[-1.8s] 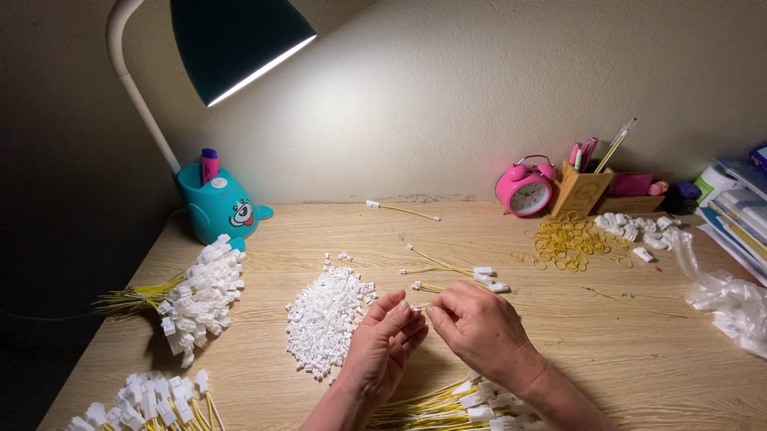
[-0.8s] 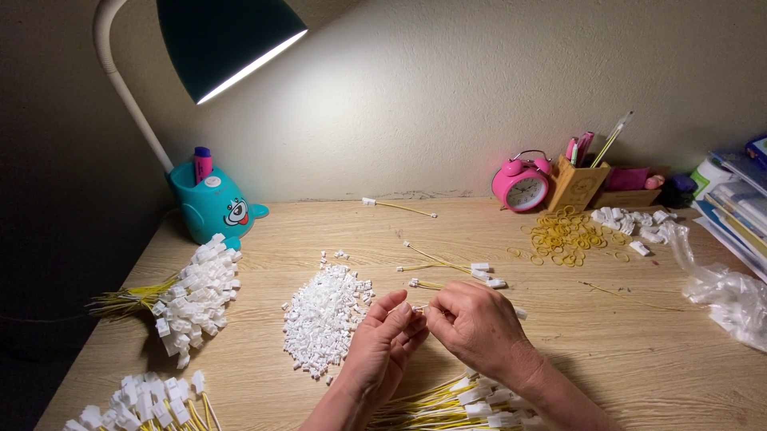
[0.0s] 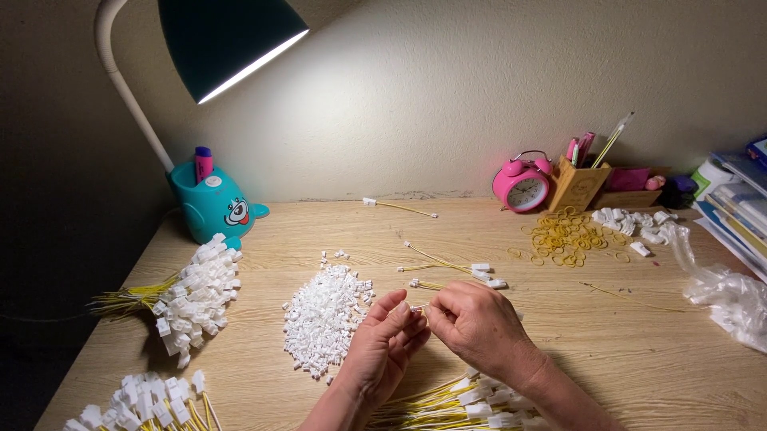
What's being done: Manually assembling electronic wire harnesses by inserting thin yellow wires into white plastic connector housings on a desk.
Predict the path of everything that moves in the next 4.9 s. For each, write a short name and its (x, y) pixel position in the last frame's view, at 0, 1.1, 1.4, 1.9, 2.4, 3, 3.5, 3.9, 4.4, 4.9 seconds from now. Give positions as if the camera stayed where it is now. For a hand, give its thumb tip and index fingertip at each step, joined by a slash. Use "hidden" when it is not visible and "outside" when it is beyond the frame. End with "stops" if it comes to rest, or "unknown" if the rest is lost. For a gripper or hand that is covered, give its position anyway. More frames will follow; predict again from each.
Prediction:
yellow wire harness with white connectors: (423, 310) (419, 300) (428, 298) (449, 313) stops
yellow and white wire pair with white plug: hidden hidden hidden (458, 380) (459, 379) (471, 318) (440, 310) (439, 310) (431, 308) (420, 312)
left hand: (407, 308)/(402, 295) (397, 298)/(390, 288) (374, 291)/(372, 274) (425, 331)/(430, 310) (438, 354)/(447, 335) (443, 351)/(435, 310) (442, 328)/(429, 296) (422, 316)/(426, 319) (396, 312)/(399, 321) (409, 308)/(405, 313)
right hand: (431, 309)/(448, 322) (425, 303)/(426, 303) (437, 303)/(438, 303) (476, 379)/(469, 364) (479, 378)/(476, 366) (501, 321)/(501, 318) (461, 307)/(461, 307) (461, 318)/(457, 307) (455, 319)/(451, 300) (423, 313)/(429, 328)

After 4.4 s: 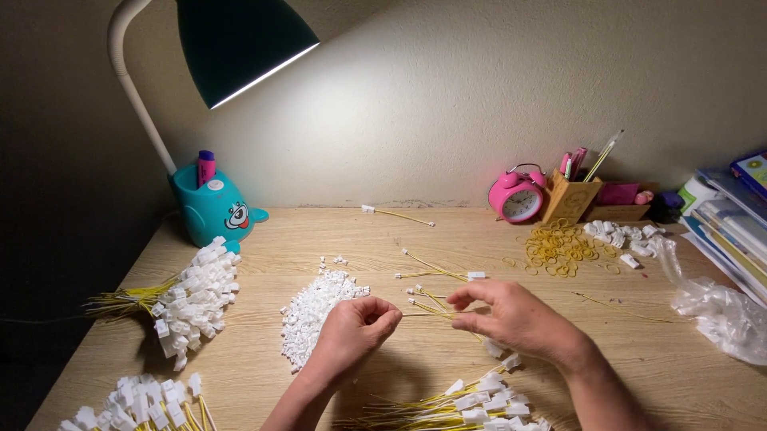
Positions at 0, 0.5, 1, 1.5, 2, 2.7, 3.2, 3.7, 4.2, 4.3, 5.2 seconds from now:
yellow wire harness with white connectors: (439, 311) (439, 311) (439, 311) (477, 330) (450, 273) (437, 271) stops
yellow and white wire pair with white plug: (429, 314) (419, 317) (430, 297) (463, 276) (451, 284) (413, 311) (427, 309) (428, 317) (427, 322) stops
yellow wire harness with white connectors: (437, 302) (437, 302) (437, 302) (481, 324) (449, 268) (435, 268) stops
small white connector housing: hidden hidden hidden hidden hidden hidden (387, 283) (394, 310) (400, 315) (401, 315) (404, 322)
left hand: (396, 317)/(397, 325) (408, 313)/(404, 317) (411, 315)/(409, 321) (467, 325)/(462, 321) (429, 274)/(432, 267) (375, 285)/(368, 286) (386, 286)/(385, 285) (390, 310)/(396, 303) (393, 315)/(400, 314) (394, 316)/(400, 316) (400, 320)/(404, 321)
right hand: (453, 324)/(449, 306) (422, 317)/(427, 333) (431, 299)/(440, 318) (465, 276)/(460, 281) (455, 289)/(455, 300) (413, 307)/(414, 313) (427, 304)/(426, 308) (428, 310)/(428, 316) (427, 312)/(429, 321) (427, 312)/(429, 321) (428, 315)/(436, 327)

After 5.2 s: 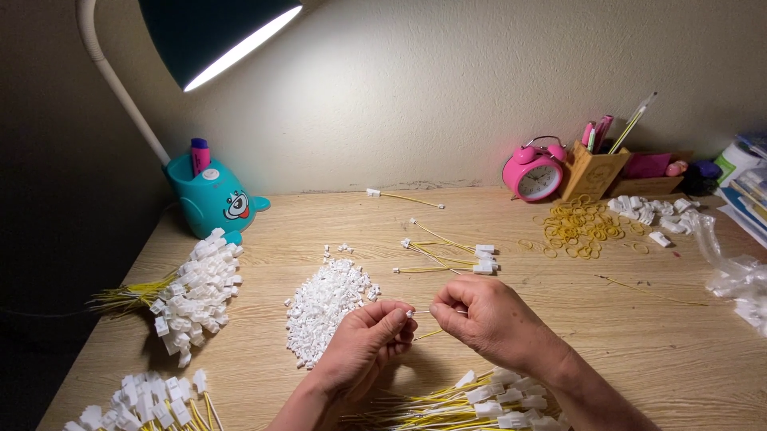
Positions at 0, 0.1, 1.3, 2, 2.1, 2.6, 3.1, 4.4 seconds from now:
yellow and white wire pair with white plug: (433, 321) (433, 320) (427, 314) (421, 297) (419, 305) (419, 308) (418, 309) (444, 282)
small white connector housing: (410, 314) (410, 315) (413, 312) (400, 307) (405, 311) (406, 313) (405, 315) (426, 281)
left hand: (405, 313)/(410, 312) (406, 313)/(410, 314) (407, 311)/(410, 320) (394, 305)/(397, 313) (400, 308)/(404, 318) (401, 311)/(403, 321) (401, 312)/(405, 322) (391, 307)/(393, 293)
right hand: (434, 308)/(443, 320) (435, 308)/(444, 321) (424, 310)/(426, 312) (418, 320)/(421, 327) (421, 311)/(429, 319) (424, 310)/(434, 318) (424, 310)/(433, 318) (438, 295)/(440, 288)

